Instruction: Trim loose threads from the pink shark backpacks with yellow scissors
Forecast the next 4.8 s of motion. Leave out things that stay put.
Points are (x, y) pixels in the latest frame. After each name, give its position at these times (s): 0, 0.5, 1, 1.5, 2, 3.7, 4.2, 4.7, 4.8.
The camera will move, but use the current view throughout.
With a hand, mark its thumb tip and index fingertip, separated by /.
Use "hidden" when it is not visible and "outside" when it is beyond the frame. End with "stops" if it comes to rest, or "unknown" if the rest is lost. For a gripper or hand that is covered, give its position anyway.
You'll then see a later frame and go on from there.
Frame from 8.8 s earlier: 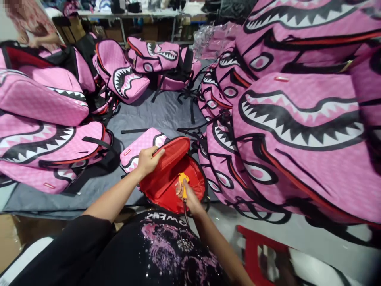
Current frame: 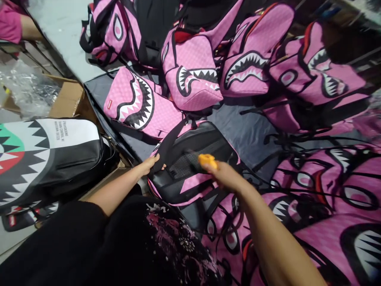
pink shark backpack with black back panel: (190, 163) (190, 164) (194, 163) (199, 164) (200, 165) (207, 165) (207, 163) (211, 162) (212, 162)
yellow-handled tool with metal shaft: (206, 160) (244, 158) (261, 190) (231, 217) (201, 169) hidden (196, 175) (195, 172) (195, 172)
left hand: (160, 154)/(164, 162) (177, 173)/(178, 158) (189, 198)/(195, 183) (196, 200)/(200, 188) (191, 147)/(197, 140) (195, 147)/(196, 147) (197, 140)/(195, 140) (191, 141)/(189, 136) (194, 141)/(192, 137)
right hand: (199, 168)/(203, 174) (224, 172)/(231, 178) (249, 198)/(258, 209) (237, 224)/(237, 230) (200, 173)/(201, 176) unknown

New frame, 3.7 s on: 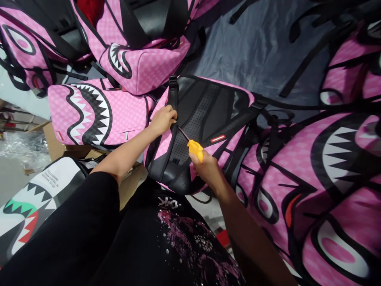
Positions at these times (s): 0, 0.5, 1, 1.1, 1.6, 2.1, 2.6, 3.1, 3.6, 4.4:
pink shark backpack with black back panel: (199, 133) (199, 131) (204, 127) (203, 126) (198, 131) (196, 138) (191, 139) (187, 134) stops
yellow-handled tool with metal shaft: hidden (196, 149) (193, 147) (192, 146) (149, 203) (148, 215) (149, 212) stops
left hand: (175, 121)/(176, 121) (172, 112)/(170, 115) (168, 118)/(163, 113) (169, 116)/(165, 113) (186, 135)/(183, 137) (182, 145)/(179, 145) (174, 161)/(172, 154) (173, 162)/(171, 149) (169, 158)/(167, 148) (168, 160)/(165, 149)

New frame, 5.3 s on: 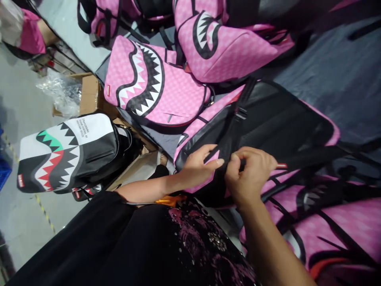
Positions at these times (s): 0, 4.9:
pink shark backpack with black back panel: (256, 135) (210, 163)
left hand: (222, 159)/(220, 147) (180, 229)/(186, 220)
right hand: (232, 155)/(232, 157) (196, 221)/(197, 215)

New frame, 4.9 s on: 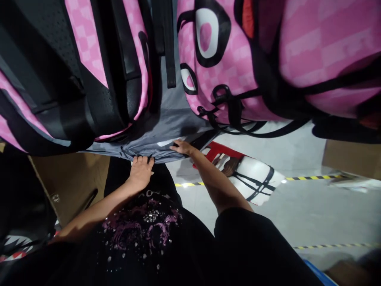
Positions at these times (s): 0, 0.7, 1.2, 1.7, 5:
right hand: (168, 149)/(168, 144) (166, 158)/(163, 152) unknown

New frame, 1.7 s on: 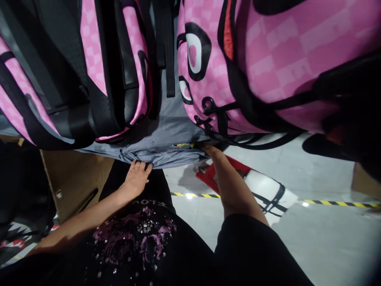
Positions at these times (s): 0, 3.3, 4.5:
pink shark backpack with black back panel: (74, 75) (74, 75) (62, 26)
small dark thread snips: hidden (185, 151) outside
left hand: (147, 179)/(151, 164) (142, 175)/(143, 160) outside

